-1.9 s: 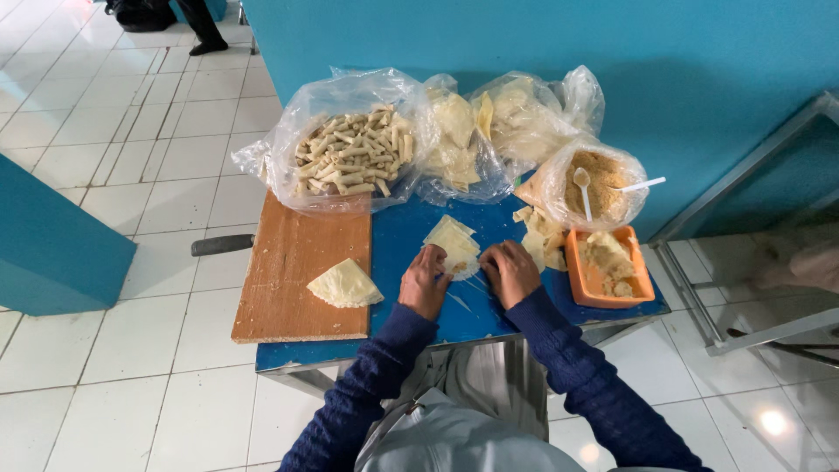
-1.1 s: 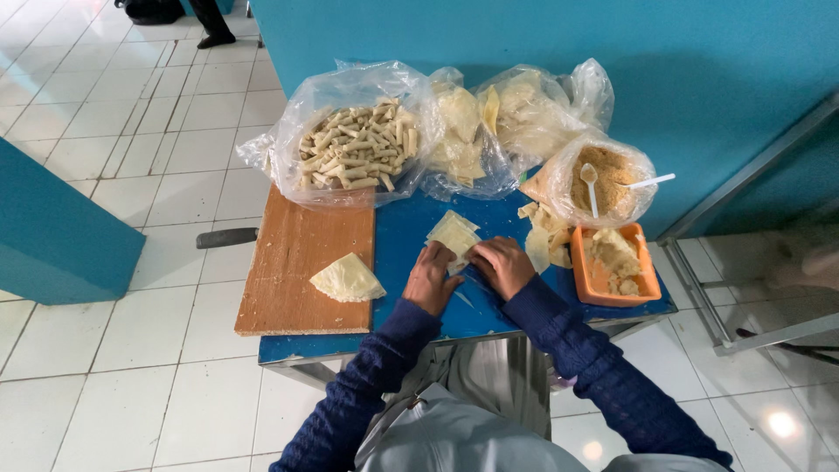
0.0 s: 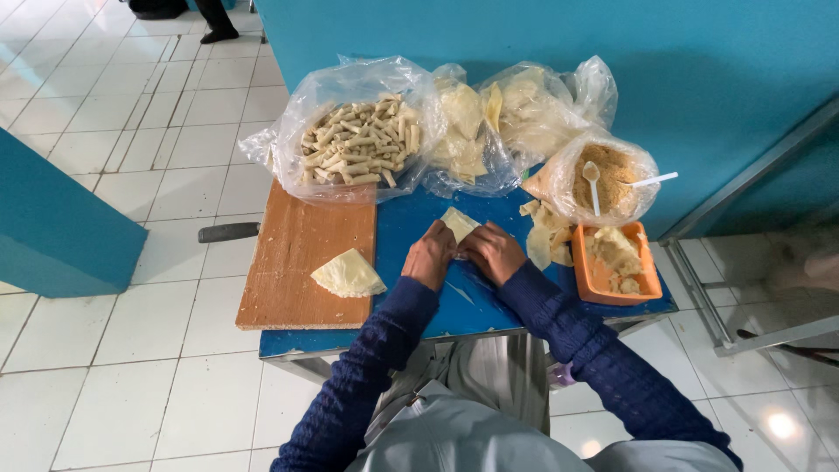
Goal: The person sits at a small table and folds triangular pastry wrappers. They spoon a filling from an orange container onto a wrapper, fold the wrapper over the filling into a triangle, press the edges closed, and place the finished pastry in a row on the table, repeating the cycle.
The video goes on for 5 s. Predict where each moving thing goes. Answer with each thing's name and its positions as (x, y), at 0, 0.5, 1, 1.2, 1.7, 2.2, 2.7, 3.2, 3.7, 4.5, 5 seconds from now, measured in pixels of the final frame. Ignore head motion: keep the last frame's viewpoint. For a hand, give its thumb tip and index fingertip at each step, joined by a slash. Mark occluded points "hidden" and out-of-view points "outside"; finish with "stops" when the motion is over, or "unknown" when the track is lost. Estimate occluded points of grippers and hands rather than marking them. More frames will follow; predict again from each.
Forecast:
white plastic spoon: (594, 187) (594, 187) (594, 187) (594, 187) (594, 187) (593, 187) (592, 187) (608, 179) (589, 204) (498, 271) (477, 290)
pale pastry wrapper: (459, 228) (457, 227) (460, 218) (467, 212) (471, 211) hidden hidden hidden hidden hidden hidden
pale pastry wrapper: hidden hidden hidden hidden (463, 236) (463, 236) (463, 236) (469, 239) (471, 269) (458, 277) (458, 277)
thin stack of wrappers on clear plastic: (459, 239) (459, 239) (459, 239) (459, 239) (459, 239) (459, 239) (459, 239) (469, 238) (471, 269) (457, 277) (457, 277)
left hand: (453, 250)/(451, 246) (441, 242)/(445, 242) (443, 268)/(452, 249) (442, 271)/(454, 251) (444, 276)/(456, 252) (451, 246)/(435, 229) (449, 233)/(435, 222) (455, 226)/(456, 208) (453, 264)/(453, 243) (435, 296)/(427, 268) (439, 298)/(433, 288)
right hand: (463, 251)/(461, 245) (467, 251)/(463, 245) (477, 237)/(452, 211) (471, 223)/(445, 198) (461, 204)/(451, 179) (538, 128)/(531, 149) (588, 199)/(602, 190) (622, 200)/(627, 188) (601, 209)/(599, 205) (528, 284)/(517, 272) (512, 300)/(496, 288)

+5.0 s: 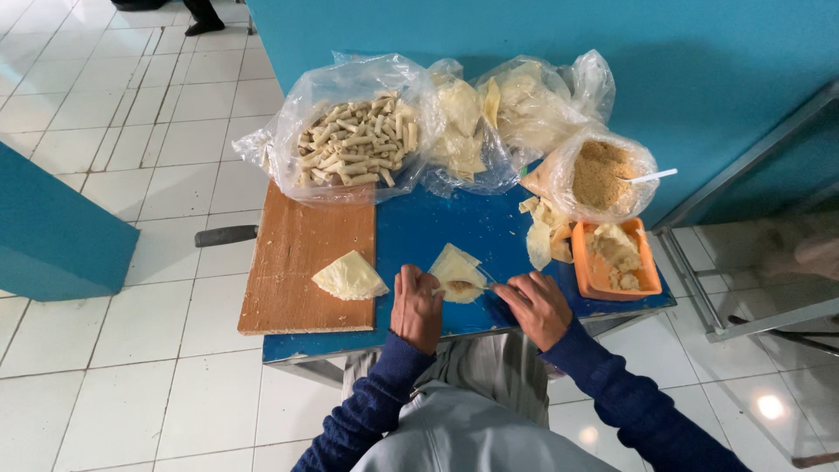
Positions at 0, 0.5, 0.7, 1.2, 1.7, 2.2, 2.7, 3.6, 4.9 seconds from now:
white plastic spoon: (477, 287) (473, 292) (499, 265) (604, 175) stops
pale pastry wrapper: (458, 275) (458, 275) (458, 275) (461, 275) (457, 276) (456, 274) (455, 268) (456, 265) (459, 254)
left hand: (439, 296)/(433, 286) (439, 290)/(439, 289) (439, 287)/(438, 289) (450, 288)/(446, 280) (457, 309)/(450, 285) (460, 312)/(451, 286) (449, 290)/(451, 288) (453, 283)/(452, 280) (451, 310)/(454, 289)
right hand: (511, 295)/(496, 285) (512, 303)/(492, 291) (538, 283)/(524, 269) (536, 259)/(530, 251) (489, 287)/(492, 283) (477, 295)/(473, 288) (469, 280)/(471, 276) (463, 282)/(462, 277) (468, 267)/(446, 240)

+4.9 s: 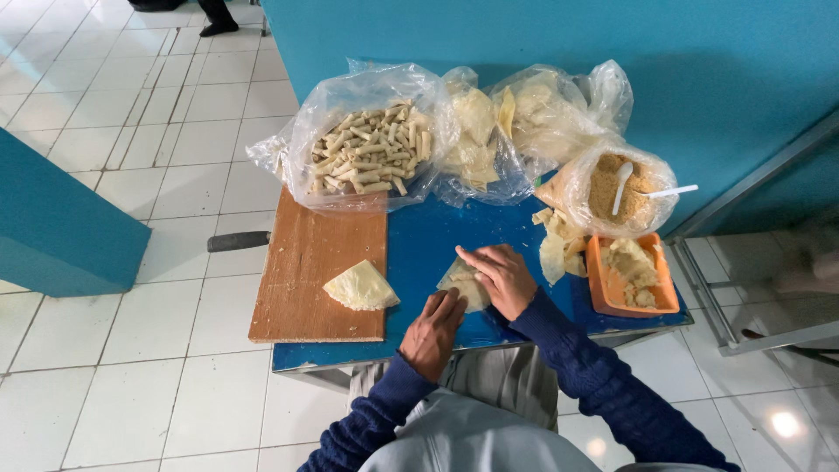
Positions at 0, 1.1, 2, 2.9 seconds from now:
white plastic spoon: (620, 187) (620, 187) (613, 173) (616, 218)
left hand: (461, 319)/(464, 299) (463, 323)/(466, 299) (445, 303)/(441, 294) (444, 303)/(436, 298)
right hand: (478, 276)/(457, 248) (495, 170)/(481, 163) (617, 197)/(624, 181) (630, 224)/(628, 219)

